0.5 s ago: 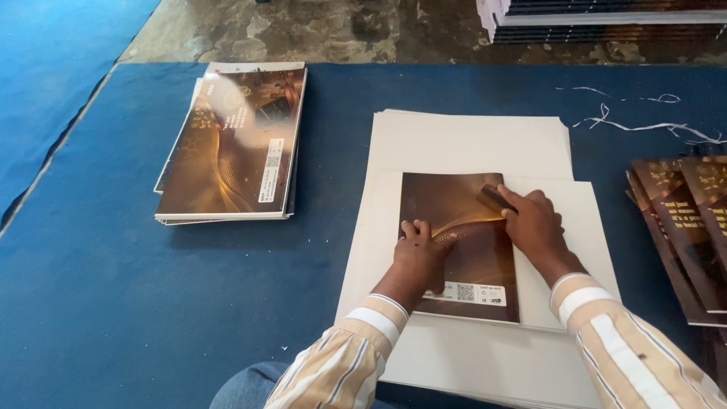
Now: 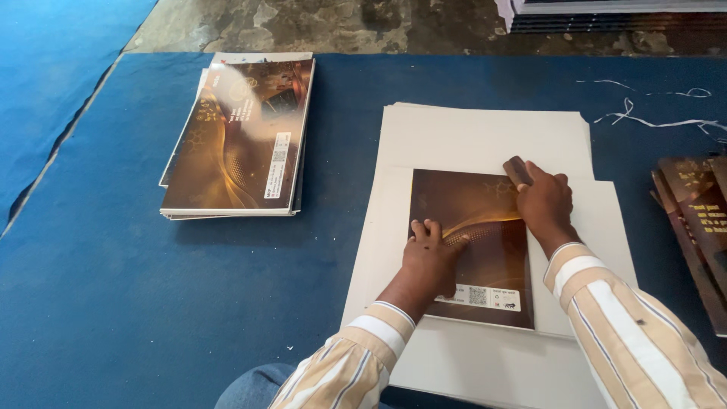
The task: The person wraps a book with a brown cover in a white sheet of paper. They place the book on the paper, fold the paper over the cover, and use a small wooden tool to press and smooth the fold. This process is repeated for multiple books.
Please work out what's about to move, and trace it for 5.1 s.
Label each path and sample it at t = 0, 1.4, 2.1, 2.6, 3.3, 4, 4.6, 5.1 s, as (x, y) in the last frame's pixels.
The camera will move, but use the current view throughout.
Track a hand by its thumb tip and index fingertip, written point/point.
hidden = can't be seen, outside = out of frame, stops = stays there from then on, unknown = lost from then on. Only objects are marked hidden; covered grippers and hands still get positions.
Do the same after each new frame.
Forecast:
dark wooden folding tool: (520, 175) (524, 265) (534, 327) (543, 360) stops
brown-covered notebook: (471, 248) (472, 246) (472, 247) (472, 249) (505, 240) (631, 237) outside outside
brown-covered notebook with white pages: (585, 233) (585, 233) (585, 233) (585, 233) (585, 233) (585, 233) (585, 233) (521, 287)
left hand: (444, 290)/(466, 237) (445, 295)/(465, 236) (442, 293)/(466, 239) (445, 294)/(469, 239) (473, 261)/(454, 224) (431, 267)/(397, 231) stops
right hand: (521, 186)/(528, 162) (528, 274)/(506, 252) (538, 338)/(508, 311) (536, 341)/(543, 340) (546, 273)/(549, 268) outside (705, 271)/(716, 261) (610, 274)/(626, 287)

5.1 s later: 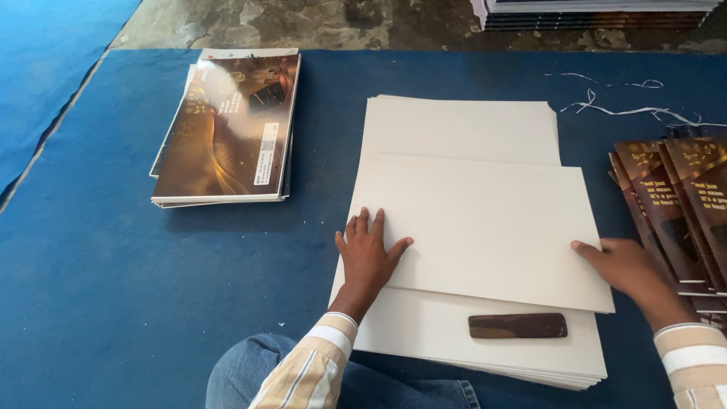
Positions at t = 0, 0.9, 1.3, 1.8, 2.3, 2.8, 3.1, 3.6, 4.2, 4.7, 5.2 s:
brown-covered notebook with white pages: (478, 229) (495, 220) (495, 232) (505, 228) (501, 223) (455, 218) (440, 213) (422, 212) (410, 213) (402, 215) (401, 215)
left hand: (411, 241)/(379, 211) (353, 218)/(423, 240) (367, 220)/(377, 220) (384, 225)/(376, 213) (387, 223)/(384, 219) (388, 221)/(387, 215) (388, 223)/(385, 228) (387, 221)/(386, 215) (382, 221)/(384, 214) (392, 222)/(386, 217) (389, 220)/(388, 217)
right hand: (575, 246)/(591, 259) (605, 230)/(608, 229) (596, 235)/(608, 226) (616, 235)/(621, 223) (638, 222)/(633, 213) (573, 208)/(559, 189) (506, 218)/(525, 173) (447, 225)/(485, 174) (430, 228)/(469, 179) (425, 228)/(466, 182) (424, 231)/(464, 183)

